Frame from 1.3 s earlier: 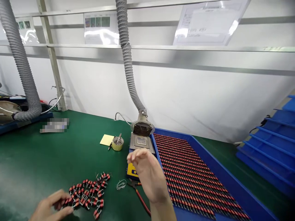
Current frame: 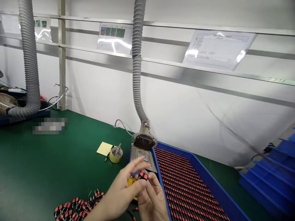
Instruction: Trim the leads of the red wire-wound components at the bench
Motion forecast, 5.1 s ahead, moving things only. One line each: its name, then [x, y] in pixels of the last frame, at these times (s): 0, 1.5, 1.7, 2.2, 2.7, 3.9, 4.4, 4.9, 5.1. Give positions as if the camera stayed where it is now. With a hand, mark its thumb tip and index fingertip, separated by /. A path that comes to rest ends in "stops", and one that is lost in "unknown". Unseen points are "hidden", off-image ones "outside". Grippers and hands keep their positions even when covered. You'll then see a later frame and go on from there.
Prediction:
red wire-wound component: [143, 176] [145, 193] [143, 190] [137, 183] [135, 182] [133, 180] hidden hidden hidden
left hand: [144, 174]/[143, 155] [156, 207]/[152, 176] [152, 196]/[155, 179] [149, 183]/[148, 192] [148, 181]/[148, 191] [147, 178]/[144, 188] [149, 189]/[151, 197] stops
right hand: [146, 181]/[149, 173] [152, 184]/[152, 194] [152, 183]/[150, 194] [149, 183]/[147, 186] [148, 184]/[147, 190] [146, 197]/[145, 204] [152, 186]/[150, 196] [153, 193]/[150, 187] [154, 191]/[152, 186]

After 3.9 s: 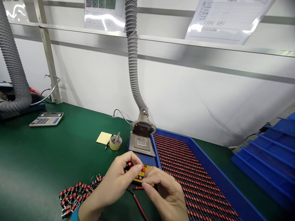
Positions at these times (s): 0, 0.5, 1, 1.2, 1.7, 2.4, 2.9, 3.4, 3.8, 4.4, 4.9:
red wire-wound component: [129, 166] hidden hidden hidden hidden hidden hidden hidden [134, 178] [134, 177] [134, 163]
left hand: [143, 163]/[141, 172] [145, 173]/[148, 180] [144, 172]/[148, 178] [145, 173]/[148, 179] [144, 175]/[146, 180] [144, 174]/[147, 180] [145, 175]/[148, 179] [144, 176]/[148, 181] [145, 174]/[148, 180] [147, 175]/[147, 183] [140, 166]/[142, 149]
right hand: [143, 180]/[142, 186] [149, 170]/[147, 179] [150, 176]/[146, 171] [151, 174]/[149, 169] [153, 167]/[154, 188] [159, 170]/[156, 191] [153, 168]/[154, 190] [152, 170]/[150, 188] [151, 178]/[147, 177] [149, 179]/[149, 181] [154, 166]/[154, 172]

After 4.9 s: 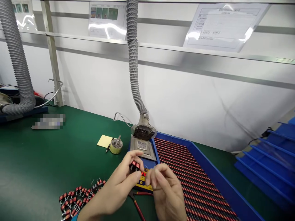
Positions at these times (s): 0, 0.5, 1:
red wire-wound component: [135, 166] [136, 173] [131, 171]
left hand: [141, 169]/[143, 153] [141, 164]/[142, 168] [121, 145]/[123, 144]
right hand: [155, 169]/[155, 176] [139, 165]/[138, 161] [134, 168]/[133, 166]

